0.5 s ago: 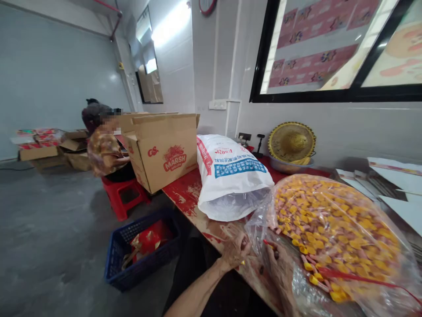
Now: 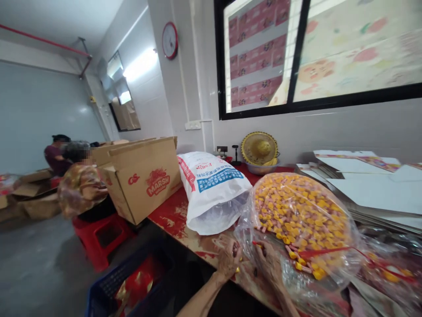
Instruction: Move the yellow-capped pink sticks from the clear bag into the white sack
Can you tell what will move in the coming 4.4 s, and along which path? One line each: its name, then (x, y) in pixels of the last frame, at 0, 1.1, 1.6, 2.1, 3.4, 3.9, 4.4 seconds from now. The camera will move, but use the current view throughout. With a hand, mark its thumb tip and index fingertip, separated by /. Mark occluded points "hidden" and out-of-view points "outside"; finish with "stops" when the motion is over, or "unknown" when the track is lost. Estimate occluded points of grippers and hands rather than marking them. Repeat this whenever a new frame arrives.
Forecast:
left hand: (239, 248)/(238, 250) (241, 243)/(235, 243) (236, 239)/(243, 240) (236, 248)/(243, 251) (242, 259)/(237, 260) unknown
right hand: (257, 243)/(254, 245) (259, 242)/(256, 241) (259, 243)/(257, 240) (259, 241)/(259, 240) (262, 246)/(261, 247) stops

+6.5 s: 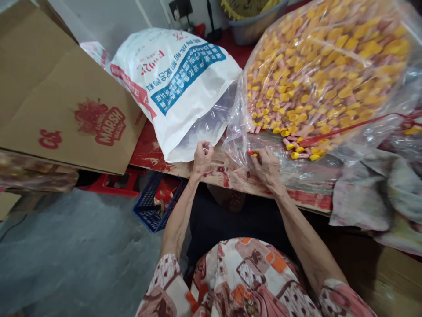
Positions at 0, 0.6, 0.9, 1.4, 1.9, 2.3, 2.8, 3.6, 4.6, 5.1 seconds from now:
yellow-capped reddish-pink stick: (252, 153) (249, 159) (251, 168) (249, 169) (242, 171) (236, 172) (229, 174) hidden (230, 170) (228, 170)
yellow-capped pink stick: hidden hidden hidden hidden hidden (258, 141) (262, 141) (264, 139) (246, 142) (243, 160)
left hand: (212, 147)/(212, 143) (235, 153)/(236, 154) (252, 166)/(253, 168) (248, 165)/(247, 158) (234, 166)/(237, 165) (235, 169)/(236, 170) (227, 164)/(228, 161) (226, 154)/(226, 152) (236, 146)/(228, 146) (241, 157)/(240, 157)
right hand: (252, 154)/(251, 155) (246, 161)/(249, 161) (259, 166)/(255, 159) (257, 126)/(256, 120) (253, 130)/(252, 122) (256, 144)/(253, 137) (258, 145)/(257, 141) (260, 143)/(261, 142) (246, 139)/(245, 146) (262, 155)/(256, 152)

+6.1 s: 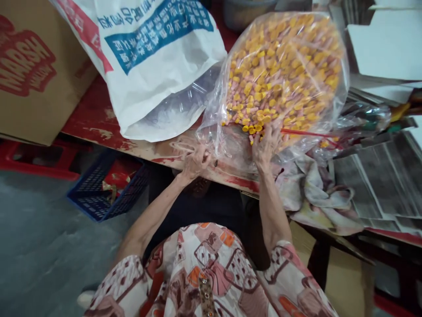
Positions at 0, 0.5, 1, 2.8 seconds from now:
large clear bag of yellow-capped pink sticks: (280, 84) (282, 84) (268, 95) (246, 122)
left hand: (208, 154)/(208, 154) (204, 153)/(205, 154) (214, 154)/(214, 152) (201, 145)/(198, 149)
right hand: (257, 134)/(260, 124) (243, 117)/(240, 113) (239, 143)/(236, 138) (231, 144)/(236, 134)

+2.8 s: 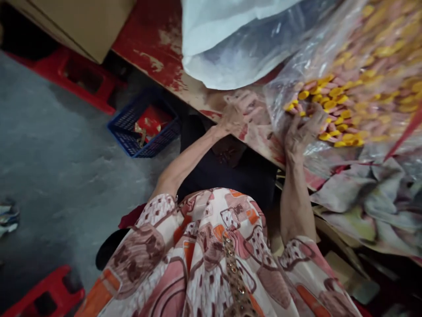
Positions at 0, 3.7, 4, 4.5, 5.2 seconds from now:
left hand: (264, 105)/(255, 109) (205, 113)/(206, 110) (208, 113)/(208, 111) unknown
right hand: (299, 114)/(309, 104) (240, 171)/(238, 178) (237, 173)/(235, 178) (243, 169)/(243, 173) (252, 167)/(246, 169)

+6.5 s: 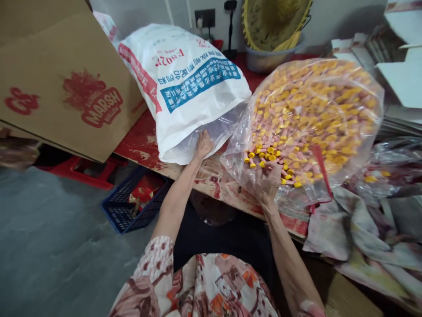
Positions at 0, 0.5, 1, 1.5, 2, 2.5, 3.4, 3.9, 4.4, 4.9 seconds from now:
yellow-capped pink stick: hidden (249, 164) (235, 169) (223, 173) (224, 189) stops
yellow-capped pink stick: hidden hidden hidden (252, 166) (229, 167) (232, 166) hidden hidden hidden (213, 177)
yellow-capped pink stick: hidden hidden hidden hidden hidden hidden hidden (253, 163) (227, 168) (229, 165)
left hand: (210, 141)/(207, 132) (229, 161)/(224, 159) (225, 174)/(224, 173) (222, 172)/(222, 172) (216, 171)/(216, 169) (208, 152)/(210, 150) (230, 176)/(234, 179) unknown
right hand: (257, 167)/(258, 165) (247, 161)/(245, 167) (253, 164)/(250, 158) (247, 165)/(246, 162) (232, 172)/(226, 170) (231, 167)/(228, 169) (250, 159)/(246, 156) (252, 160)/(248, 159) (229, 168)/(224, 166) (231, 167)/(225, 165)

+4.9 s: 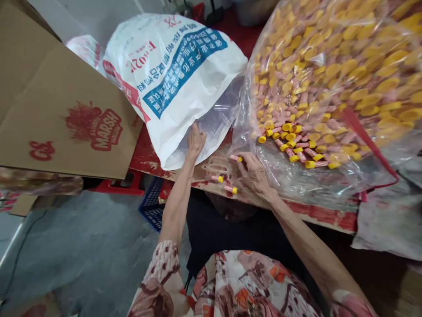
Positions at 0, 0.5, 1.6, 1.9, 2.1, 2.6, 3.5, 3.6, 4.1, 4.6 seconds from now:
yellow-capped pink stick: (231, 189) (231, 189) (237, 189) (238, 190) (238, 190) (238, 190) (238, 190) (238, 190) (238, 190) (223, 205)
yellow-capped pink stick: (236, 158) (233, 164) (225, 168) (223, 170) (223, 170) (222, 170) (221, 167) (221, 167) (221, 165) (213, 195)
yellow-capped pink stick: hidden hidden (242, 159) (240, 159) (243, 158) (245, 159) (247, 161) (248, 162) (247, 161) (225, 184)
left hand: (205, 127)/(202, 124) (224, 169)/(227, 157) (230, 173)/(230, 173) (207, 136)/(206, 135) (201, 136)/(201, 135) (212, 162)/(215, 159) (228, 162)/(227, 165) (230, 162)/(228, 164) (218, 161)/(216, 159) (221, 185)/(223, 186)
right hand: (239, 161)/(232, 159) (232, 164)/(233, 165) (247, 163)/(242, 160) (242, 162)/(238, 163) (245, 162)/(240, 161) (248, 162)/(244, 162) (247, 161)/(243, 161) (247, 161)/(244, 162) (247, 161)/(243, 162) (226, 186)/(219, 183)

